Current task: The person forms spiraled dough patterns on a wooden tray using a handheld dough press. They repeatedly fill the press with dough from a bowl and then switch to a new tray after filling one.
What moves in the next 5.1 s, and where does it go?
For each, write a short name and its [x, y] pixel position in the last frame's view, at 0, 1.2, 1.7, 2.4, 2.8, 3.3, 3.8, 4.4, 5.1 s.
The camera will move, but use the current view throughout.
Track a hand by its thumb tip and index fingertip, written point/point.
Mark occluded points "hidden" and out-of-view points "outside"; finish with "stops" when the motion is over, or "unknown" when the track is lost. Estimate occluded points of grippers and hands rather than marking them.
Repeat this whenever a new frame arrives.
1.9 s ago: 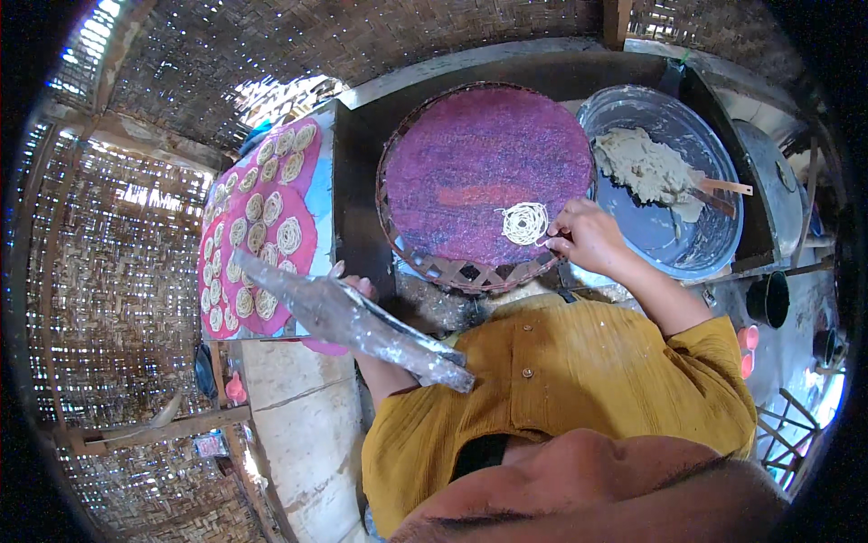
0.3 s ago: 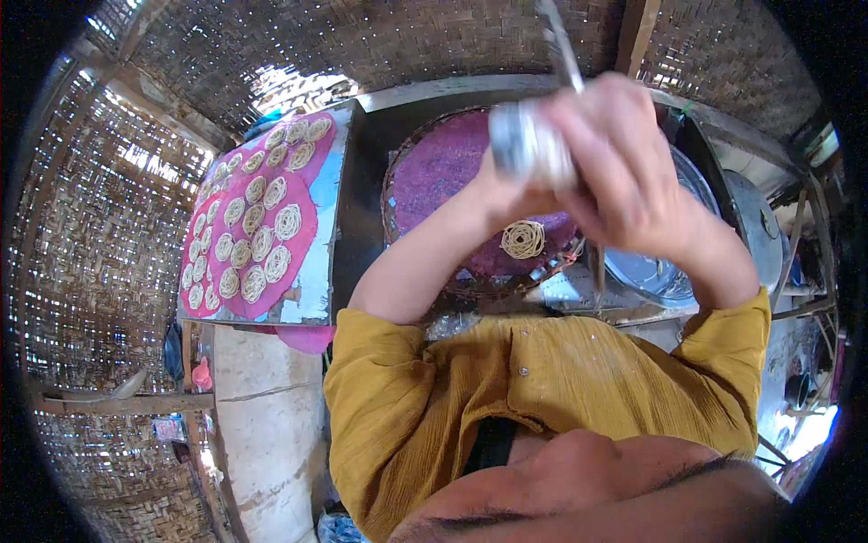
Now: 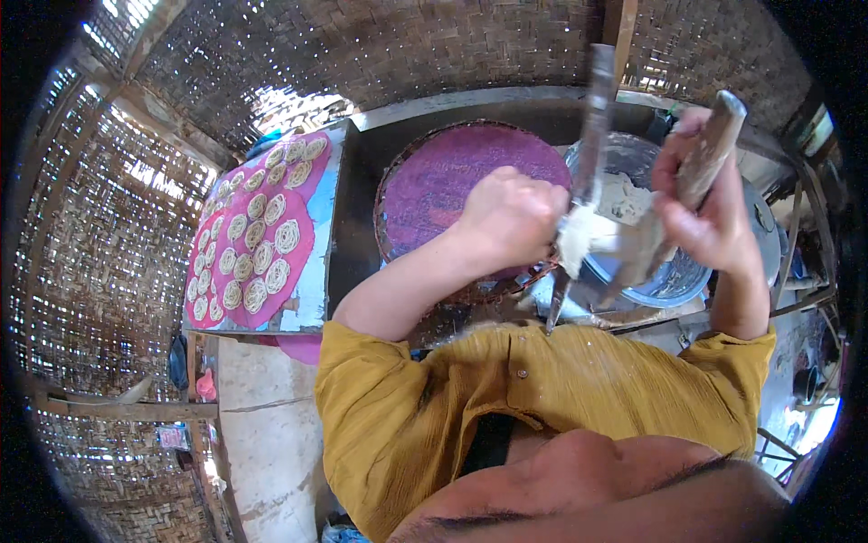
dough press barrel with flat handles: [576, 231] [455, 179] [484, 185] [505, 175] [622, 159] [624, 148] [619, 126] [620, 114] [619, 117]
wooden press plunger with white piston: [667, 217] [568, 179] [582, 202] [587, 199] [643, 223] [647, 208] [652, 194] [646, 193] [639, 193]
dough scoop with dark handle: hidden [671, 250] [665, 252] [678, 243] [683, 191] [679, 169] [669, 149] [669, 130] [671, 124]
left hand: [545, 227]/[543, 212] [509, 171]/[487, 142] [527, 198]/[511, 160] [554, 188]/[544, 157] [629, 176]/[622, 143] [639, 164]/[624, 136] [631, 140]/[625, 115] [632, 129]/[620, 106] [623, 119]/[628, 116]
right hand: [676, 198]/[686, 125] [692, 255]/[692, 255] [687, 250]/[683, 246] [702, 250]/[694, 251] [733, 198]/[712, 200] [710, 187]/[708, 165] [703, 189]/[696, 175] [695, 164]/[700, 146] [698, 163]/[700, 148]

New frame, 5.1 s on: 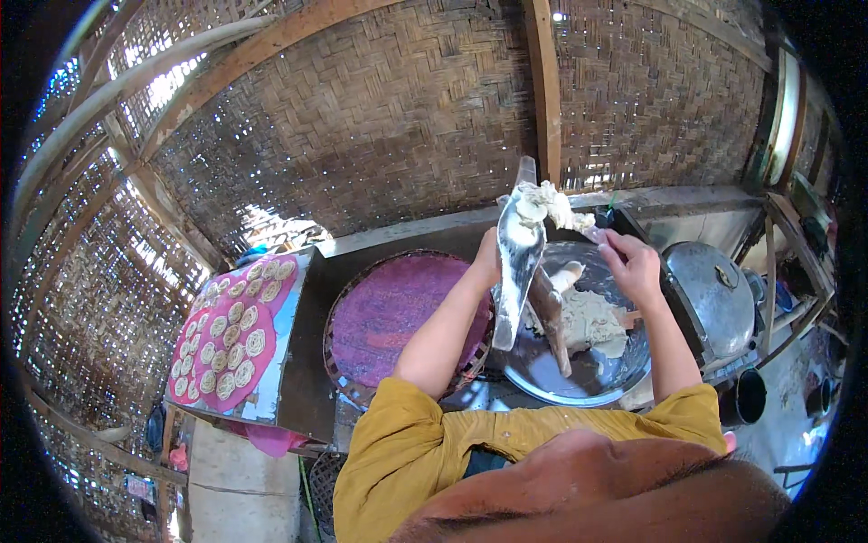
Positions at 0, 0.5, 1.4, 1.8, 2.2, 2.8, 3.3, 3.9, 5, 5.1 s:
dough press barrel with flat handles: [521, 231] [511, 236] [514, 241] [504, 235] [508, 238] [490, 243] [350, 267] [332, 375] [312, 389] [331, 377]
wooden press plunger with white piston: [548, 299] [540, 305] [536, 308] [551, 290] [548, 288] [531, 299] [454, 288] [460, 318] [424, 295] [421, 296]
dough scoop with dark handle: [578, 221] [574, 255] [546, 242] [544, 241] [554, 230] [543, 262] [610, 342] [604, 327] stops
left hand: [523, 233]/[531, 227] [518, 250]/[511, 236] [523, 252]/[513, 236] [508, 242]/[503, 223] [499, 239]/[507, 231] [494, 242]/[499, 240] [387, 272]/[382, 250] [356, 370]/[353, 317] [321, 397]/[333, 365] [343, 391]/[344, 355]
right hand: [606, 252]/[609, 235] [617, 276]/[610, 269] [577, 247]/[567, 239] [571, 262]/[570, 254] [585, 254]/[591, 239] [576, 280]/[581, 269] [614, 317]/[615, 316] [508, 319]/[448, 319] [430, 329]/[410, 258] [416, 331]/[419, 250]

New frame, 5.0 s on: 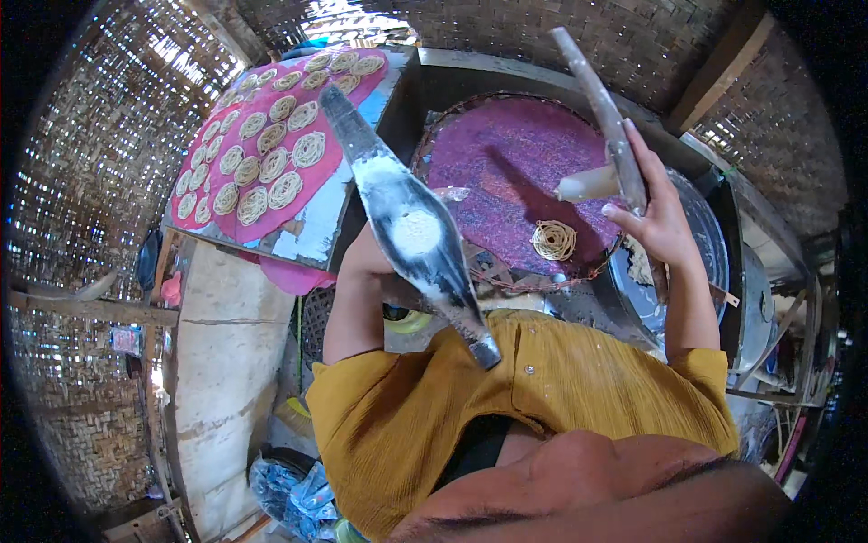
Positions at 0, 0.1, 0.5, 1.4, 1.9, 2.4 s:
dough press barrel with flat handles: [415, 233] [446, 223] [498, 198] [507, 205] [527, 192] [506, 175]
wooden press plunger with white piston: [624, 176] [638, 183] [604, 195] [572, 180] [560, 163] [542, 159]
left hand: [431, 251]/[449, 205] [463, 248]/[471, 196] [517, 224]/[515, 185] [446, 143]/[486, 50] [392, 75]/[440, 73] [351, 84]/[395, 86]
right hand: [608, 215]/[630, 128] [619, 220]/[650, 129] [583, 242]/[620, 134] [626, 267]/[560, 239] [610, 210]/[579, 217] [612, 236]/[591, 222]

